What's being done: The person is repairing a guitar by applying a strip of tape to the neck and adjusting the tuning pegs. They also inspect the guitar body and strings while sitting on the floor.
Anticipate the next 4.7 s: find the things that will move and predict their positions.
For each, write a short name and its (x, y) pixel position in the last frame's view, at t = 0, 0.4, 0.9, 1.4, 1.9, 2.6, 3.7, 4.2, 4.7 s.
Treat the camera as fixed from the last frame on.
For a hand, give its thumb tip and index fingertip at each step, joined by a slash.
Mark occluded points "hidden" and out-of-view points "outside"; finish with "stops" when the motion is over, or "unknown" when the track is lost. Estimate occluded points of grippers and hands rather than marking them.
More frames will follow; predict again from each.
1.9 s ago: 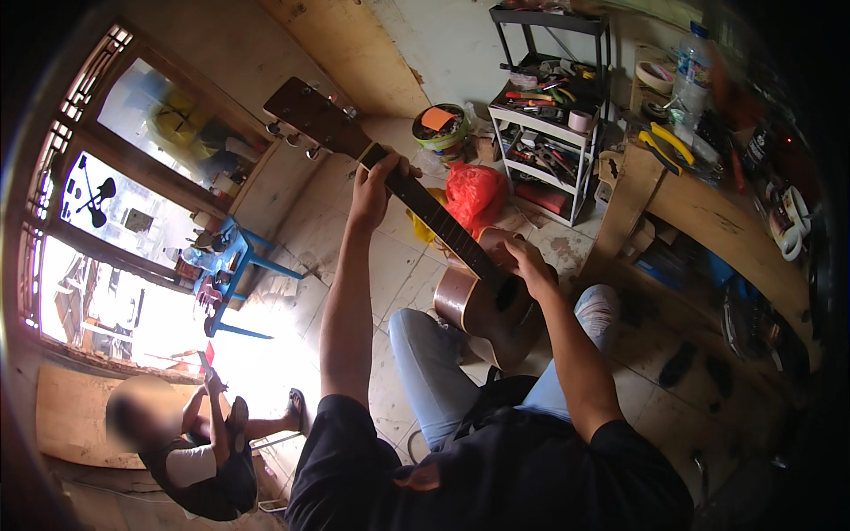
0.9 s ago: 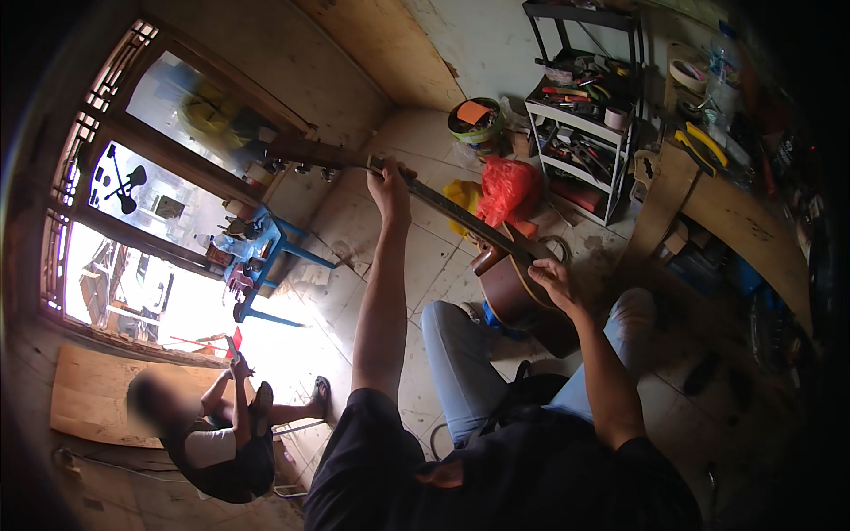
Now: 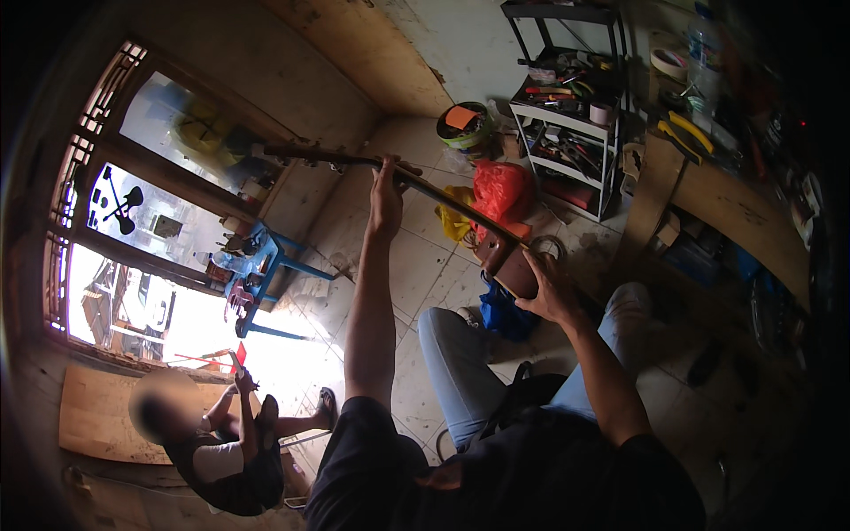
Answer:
brown acoustic guitar: (491, 234) (501, 227) (511, 221) (504, 228) (514, 233) (474, 258) (309, 229) (323, 202) (360, 213)
left hand: (386, 157)/(398, 157) (416, 165)/(421, 161) (431, 164)/(437, 152) (439, 164)/(438, 144) (427, 170)/(430, 159) (387, 205)/(376, 207) (202, 302)/(200, 306) (238, 286)/(236, 289) (298, 281)/(302, 283)
right hand: (521, 300)/(529, 246) (539, 296)/(540, 240) (540, 276)/(548, 228) (458, 193)/(462, 158) (494, 237)/(498, 217) (466, 256)/(465, 248) (284, 252)/(277, 252) (295, 223)/(290, 225) (337, 231)/(333, 233)

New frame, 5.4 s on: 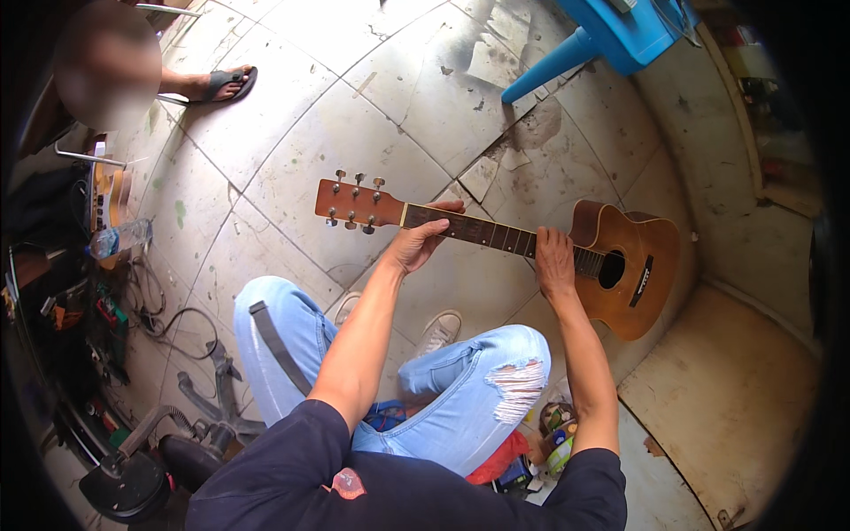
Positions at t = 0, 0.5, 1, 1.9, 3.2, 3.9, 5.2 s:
brown acoustic guitar: (568, 258) (550, 245) (550, 239) (547, 251) (570, 261) stops
bunch of loose guitar strings: hidden hidden hidden hidden (637, 268) (628, 289) (624, 254)
left hand: (448, 223)/(456, 204) (434, 215)/(442, 198) (434, 211)/(438, 196) (421, 210)/(428, 193) (513, 202)/(506, 196) (587, 292)/(630, 263) (596, 209)/(604, 196)
right hand: (543, 245)/(543, 239) (523, 235)/(522, 226) (522, 242)/(523, 226) (626, 290)/(640, 269) (640, 235)/(633, 228) (582, 273)/(584, 268) (626, 276)/(619, 282)

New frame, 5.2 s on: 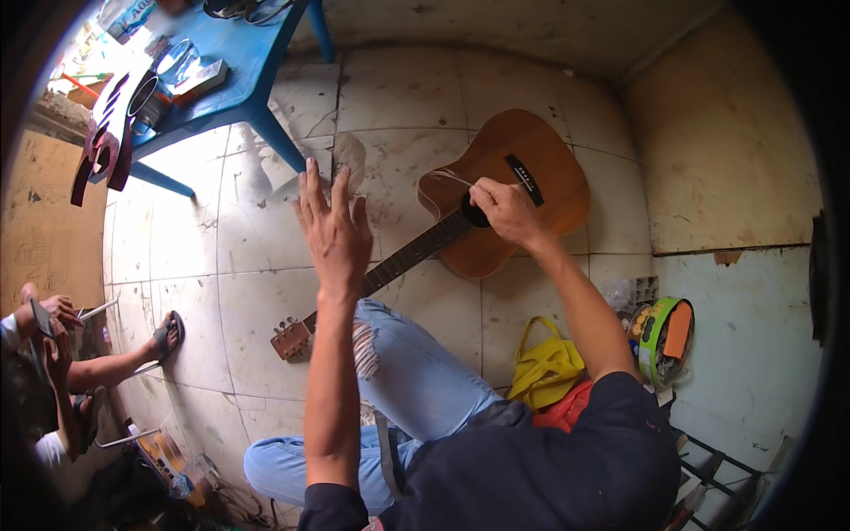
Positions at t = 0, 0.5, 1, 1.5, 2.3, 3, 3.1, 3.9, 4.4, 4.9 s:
bunch of loose guitar strings: (452, 179) (499, 223) (475, 219) (459, 212) (489, 197) (492, 191) (493, 193) hidden hidden hidden
left hand: (359, 197)/(349, 184) (422, 193)/(437, 208) (472, 230)/(463, 247) (453, 225)/(457, 242) (458, 260)/(458, 250) (452, 282)/(447, 287) (453, 284)/(448, 289) (466, 297)/(454, 302) (472, 302)/(460, 304) (473, 307)/(462, 300)
right hand: (474, 190)/(481, 199) (467, 260)/(470, 261) (479, 230)/(486, 239) (464, 221)/(466, 226) (497, 197)/(502, 204) (473, 215)/(476, 213) (468, 215)/(472, 212) (478, 191)/(483, 190) (467, 206)/(469, 198) (472, 218)/(472, 208)

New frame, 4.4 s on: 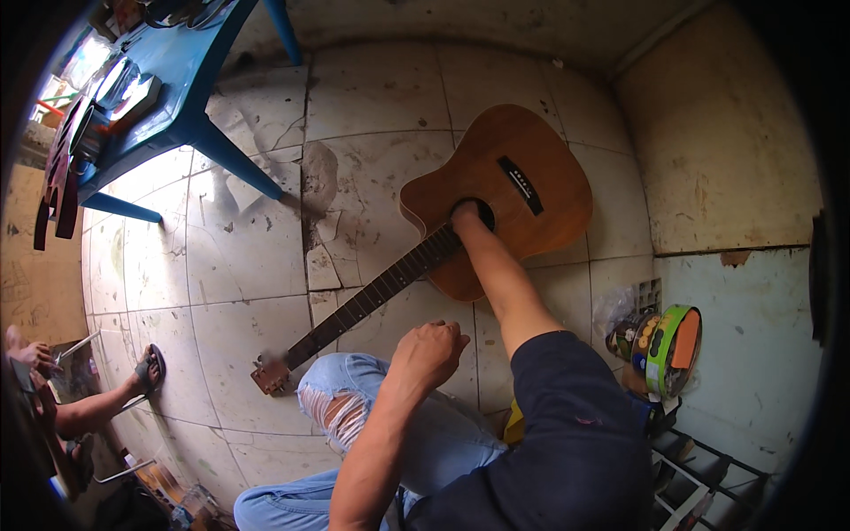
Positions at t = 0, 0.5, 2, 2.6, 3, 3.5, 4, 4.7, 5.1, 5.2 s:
bunch of loose guitar strings: hidden hidden (484, 195) (504, 211) hidden hidden hidden hidden hidden hidden
left hand: (464, 338)/(451, 339) (466, 343)/(453, 332) (460, 338)/(448, 324) (471, 327)/(457, 324) (482, 325)/(468, 326) (482, 333)/(466, 332) (472, 325)/(469, 321) stops
right hand: (453, 215)/(455, 206) (459, 232)/(459, 220) (469, 204)/(480, 199) (471, 212)/(473, 211) (459, 209)/(464, 206) (478, 215)/(462, 191) (488, 214)/(473, 198) (487, 197)/(475, 175) (498, 213)/(485, 197) (494, 213)/(479, 202)

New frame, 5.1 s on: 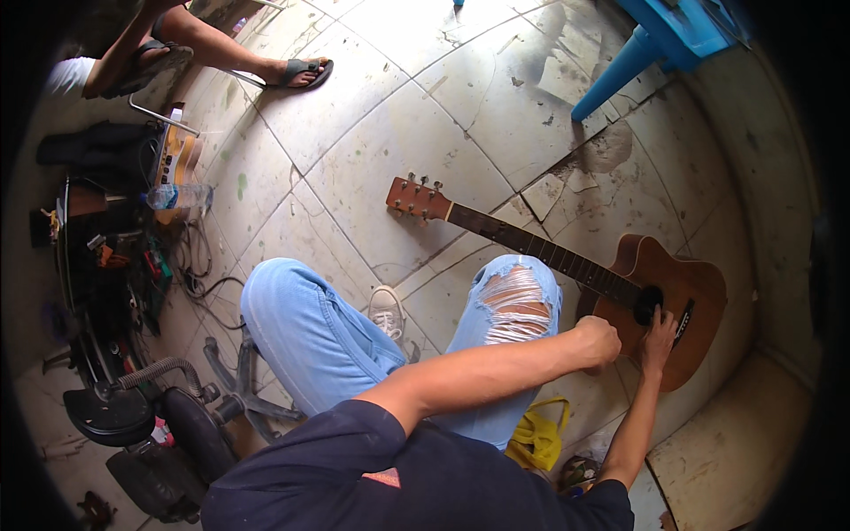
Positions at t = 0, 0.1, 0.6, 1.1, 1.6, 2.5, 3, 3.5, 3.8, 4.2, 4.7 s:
left hand: (592, 360)/(592, 357) (592, 361)/(592, 357) (593, 357)/(590, 354) (607, 358)/(607, 351) (599, 246)/(593, 243) (487, 220)/(486, 220) (487, 234)/(495, 227) (487, 236)/(498, 225) (456, 245)/(475, 225) (460, 242)/(490, 222) (472, 253)/(473, 229)
right hand: (654, 323)/(660, 306) (652, 320)/(654, 302) (654, 306)/(653, 293) (638, 328)/(640, 315) (599, 342)/(620, 318) (527, 244)/(517, 237) (521, 244)/(514, 239) (496, 230)/(503, 235) (496, 232)/(503, 236) (517, 235)/(509, 235) (514, 239)/(509, 239)

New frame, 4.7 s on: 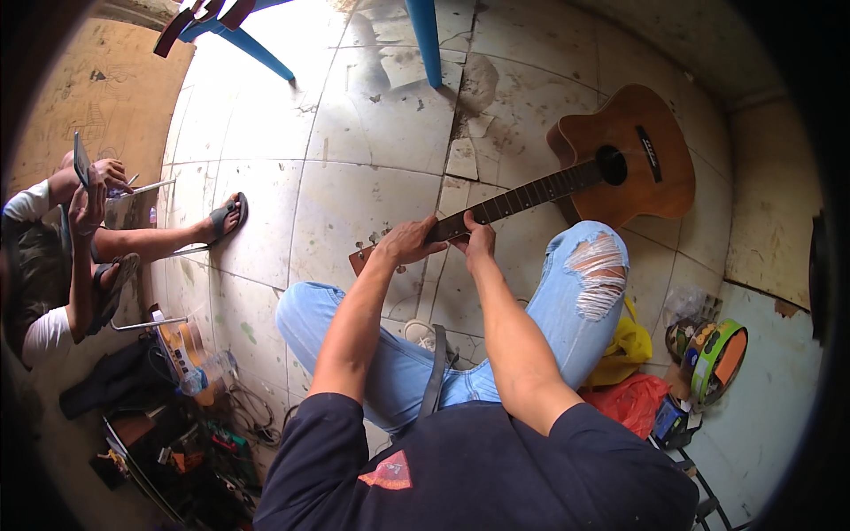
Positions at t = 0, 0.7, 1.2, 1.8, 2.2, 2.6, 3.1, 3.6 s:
left hand: (445, 246)/(432, 229) (433, 255)/(431, 235) (441, 249)/(436, 228) (428, 246)/(421, 233) (434, 246)/(424, 233) (444, 244)/(432, 227) stops
right hand: (467, 210)/(465, 213) (449, 221)/(457, 220) (449, 222)/(456, 221) (448, 217)/(457, 218) (449, 217)/(459, 218) (451, 217)/(459, 217) (460, 219)/(467, 225) (469, 219)/(475, 227)

